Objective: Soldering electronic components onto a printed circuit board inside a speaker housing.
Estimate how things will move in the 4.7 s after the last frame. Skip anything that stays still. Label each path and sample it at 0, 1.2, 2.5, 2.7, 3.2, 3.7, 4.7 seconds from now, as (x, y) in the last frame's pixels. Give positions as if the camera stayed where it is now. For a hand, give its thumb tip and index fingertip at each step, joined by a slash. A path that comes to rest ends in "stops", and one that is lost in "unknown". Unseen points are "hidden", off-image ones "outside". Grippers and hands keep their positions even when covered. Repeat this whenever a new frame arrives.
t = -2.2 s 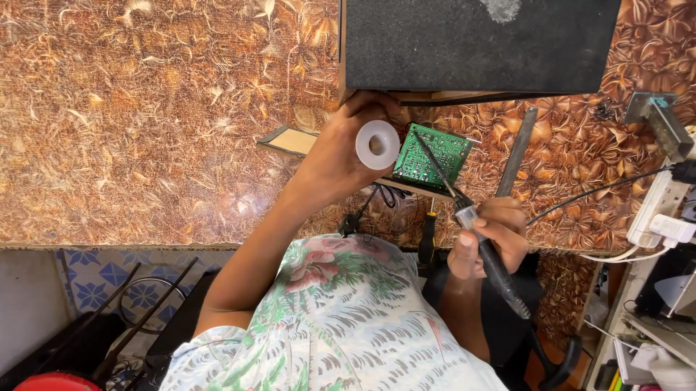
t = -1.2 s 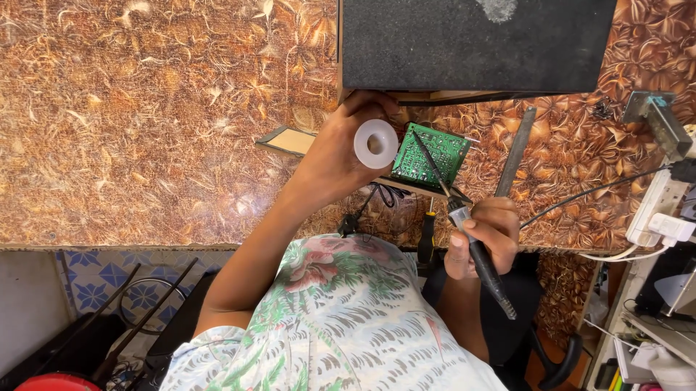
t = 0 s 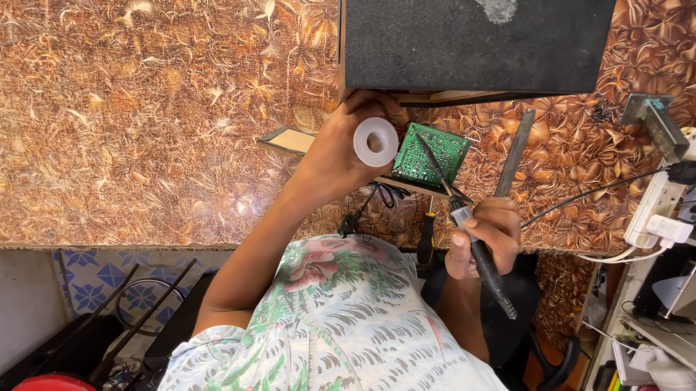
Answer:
black-handled soldering iron: (463, 220) (485, 212) (500, 201) (516, 201) (617, 222) (591, 192) (556, 224)
white solder wire spool: (375, 142) (377, 147) (374, 145) (377, 150) (369, 154) (378, 158) (377, 186)
left hand: (390, 158)/(391, 132) (392, 162)/(396, 135) (392, 160)/(393, 135) (393, 165)/(394, 143) (397, 158)/(398, 138) (402, 165)/(394, 156) (383, 184)/(389, 166)
right hand: (456, 234)/(465, 224) (497, 220)/(504, 216) (525, 205)/(524, 201) (543, 207)/(537, 203) (647, 237)/(629, 217) (593, 195)/(598, 198) (592, 247)/(572, 223)

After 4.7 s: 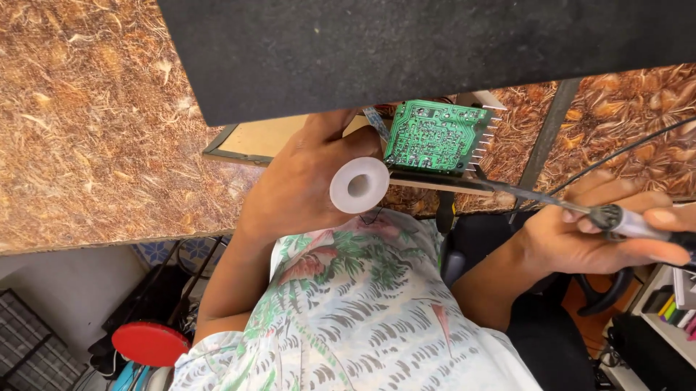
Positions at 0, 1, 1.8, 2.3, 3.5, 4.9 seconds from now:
black-handled soldering iron: (609, 218) (549, 229) (529, 246) (524, 247) (513, 246) (525, 251)
white solder wire spool: (359, 185) (367, 178) (372, 183) (376, 172) stops
left hand: (367, 180)/(372, 158) (378, 173)/(380, 160) (402, 226)/(389, 160) (388, 164)/(393, 150) (387, 159)/(385, 143) (387, 157)/(384, 148)
right hand: (662, 257)/(635, 217) (573, 253)/(580, 239) (546, 284)/(562, 260) (541, 280)/(559, 259) (525, 280)/(543, 258) (542, 278)/(558, 259)

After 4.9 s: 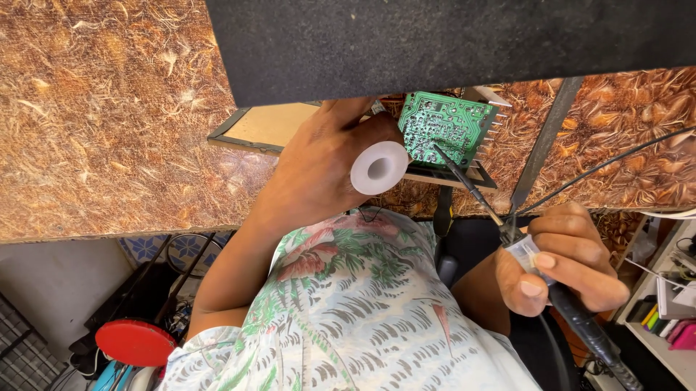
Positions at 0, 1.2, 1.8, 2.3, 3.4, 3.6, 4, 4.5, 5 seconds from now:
black-handled soldering iron: (524, 253) (517, 246) (525, 249) (542, 250) (603, 204) (608, 188) (596, 176) (585, 175) (591, 185)
white solder wire spool: (378, 167) (379, 169) (380, 169) (380, 168) (410, 144) (408, 140) (410, 139) stops
left hand: (392, 156)/(389, 147) (388, 158)/(391, 147) (387, 155)/(390, 147) (391, 158)/(391, 147) (421, 168)/(416, 137) (420, 166)/(418, 130) (418, 159)/(417, 127) (412, 163)/(416, 128) (417, 164)/(417, 135)
right hand: (540, 280)/(556, 263) (534, 274)/(545, 256) (545, 283)/(556, 260) (560, 282)/(574, 263) (688, 218)/(640, 209) (694, 184)/(680, 185) (695, 159)/(651, 192) (674, 158)/(644, 174) (670, 171)/(646, 185)

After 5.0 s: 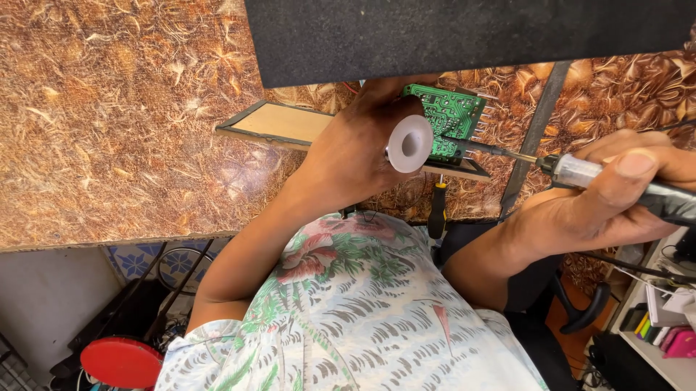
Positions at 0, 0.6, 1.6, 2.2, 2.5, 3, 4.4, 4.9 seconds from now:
black-handled soldering iron: (571, 171) (573, 193) outside (682, 179) (671, 232) (636, 248) (564, 198) (568, 207)
white solder wire spool: (409, 143) (411, 144) (352, 191) (359, 200) (366, 203) (387, 191) (423, 152) (425, 151)
left hand: (414, 162)/(414, 134) (411, 153)/(414, 133) (409, 196)/(396, 182) (413, 193)/(396, 192) (418, 202)/(403, 191) (428, 192)/(413, 183) (440, 158)/(430, 144) (439, 158)/(431, 142)
right hand: (635, 152)/(619, 170) (619, 180)/(610, 196) outside outside (671, 247)/(679, 230) (634, 266)/(651, 245) (585, 203)/(577, 189) (592, 214)/(584, 202)

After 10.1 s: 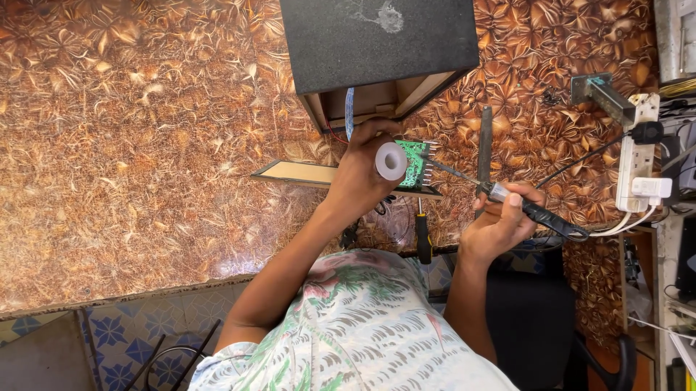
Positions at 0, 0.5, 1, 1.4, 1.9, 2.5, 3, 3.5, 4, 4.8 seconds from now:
left hand: (403, 168)/(394, 157) (404, 170)/(397, 156) (404, 169)/(397, 155) (403, 169)/(397, 155) (405, 162)/(396, 153) (404, 150)/(392, 146) (405, 152)/(394, 146) (405, 151)/(392, 147) (404, 158)/(392, 152) (406, 167)/(394, 154)

